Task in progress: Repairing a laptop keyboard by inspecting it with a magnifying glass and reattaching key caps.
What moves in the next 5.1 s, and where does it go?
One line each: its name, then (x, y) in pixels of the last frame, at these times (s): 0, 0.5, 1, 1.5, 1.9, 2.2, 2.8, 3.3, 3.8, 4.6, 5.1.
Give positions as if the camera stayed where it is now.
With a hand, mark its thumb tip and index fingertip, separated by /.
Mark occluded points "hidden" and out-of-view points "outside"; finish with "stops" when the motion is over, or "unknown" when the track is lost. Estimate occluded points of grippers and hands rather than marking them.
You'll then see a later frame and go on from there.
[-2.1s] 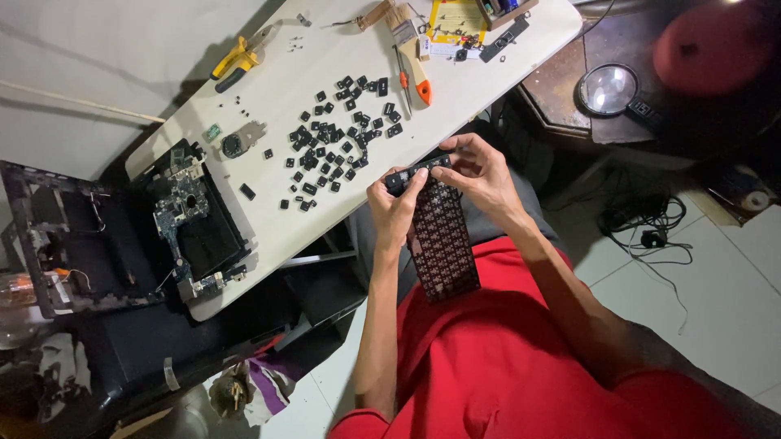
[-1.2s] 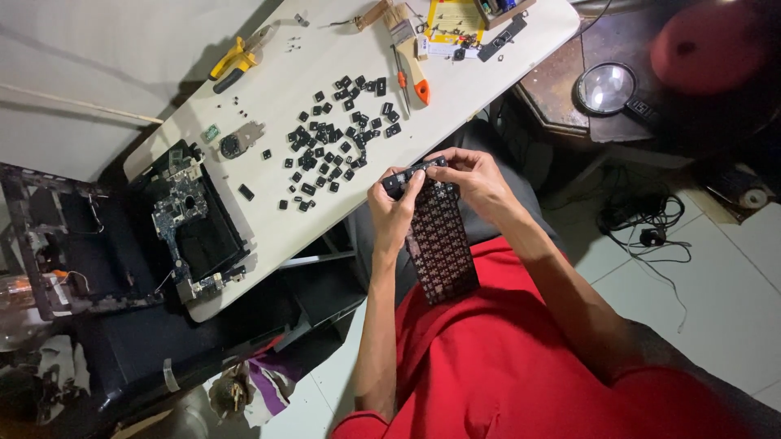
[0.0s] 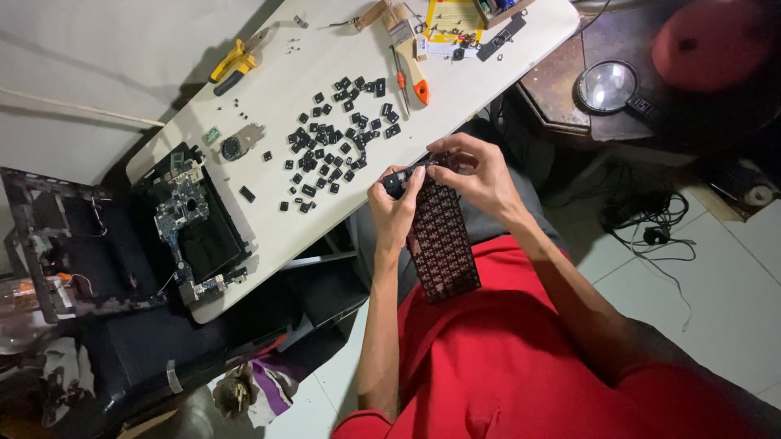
right hand: (426, 171)/(428, 146) (424, 174)/(419, 166) (430, 176)/(423, 170) (430, 176)/(423, 172) (426, 172)/(425, 166) (424, 174)/(425, 157) (423, 173)/(424, 162) (424, 175)/(424, 162) (428, 175)/(427, 159) (427, 170)/(429, 161) (433, 172)/(434, 159)

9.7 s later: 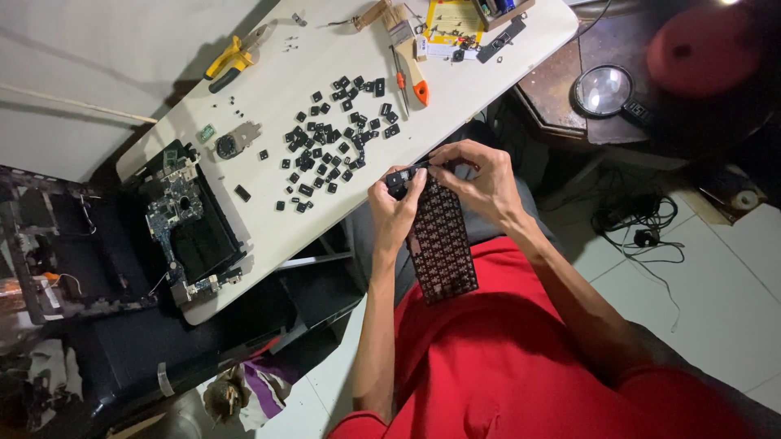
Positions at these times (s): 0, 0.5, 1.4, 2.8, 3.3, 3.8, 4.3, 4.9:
black laptop keyboard: (438, 233) (438, 232) (436, 231) (435, 233) (433, 232) (436, 226) (439, 209) (450, 207)
left hand: (423, 155)/(418, 182) (425, 162)/(421, 181) (420, 160)/(419, 178) (418, 162)/(419, 174) (413, 160)/(413, 172) (405, 167)/(410, 177) (395, 193)/(405, 194) (381, 194)/(392, 204)
right hand: (432, 171)/(433, 162) (431, 169)/(434, 161) (425, 178)/(433, 151) (423, 176)/(426, 164) (417, 177)/(423, 154) (419, 175)/(417, 169) (404, 190)/(406, 185) (437, 167)/(437, 167)

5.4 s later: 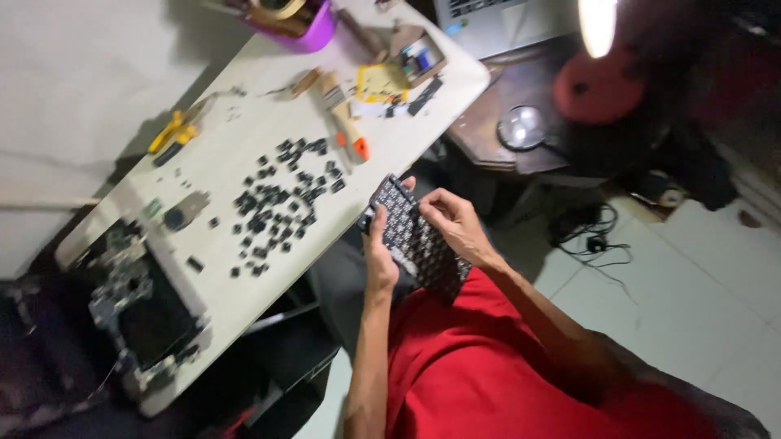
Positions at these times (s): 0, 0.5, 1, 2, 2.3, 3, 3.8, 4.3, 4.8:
black laptop keyboard: (417, 239) (418, 233) (386, 223) (390, 228) (393, 225) (388, 226) (383, 226) (386, 240) (411, 244)
black magnifying glass: (522, 127) (522, 127) (543, 121) (370, 192) (368, 193) (368, 194) (514, 104) (528, 119) (515, 126)
left hand: (384, 203)/(401, 183) (348, 180)/(399, 157) (316, 159)/(318, 141) (296, 161)/(315, 155) (302, 162)/(318, 159) (306, 160)/(315, 157) (306, 161)/(376, 139) (299, 185)/(368, 155) (329, 207)/(380, 167)
right hand: (421, 208)/(420, 209) (549, 158)/(556, 160) (552, 157)/(556, 160) (420, 233)/(419, 230) (418, 235)/(417, 232) (416, 237)/(417, 233) (532, 147)/(538, 149) (544, 147)/(552, 149) (435, 179)/(437, 182)

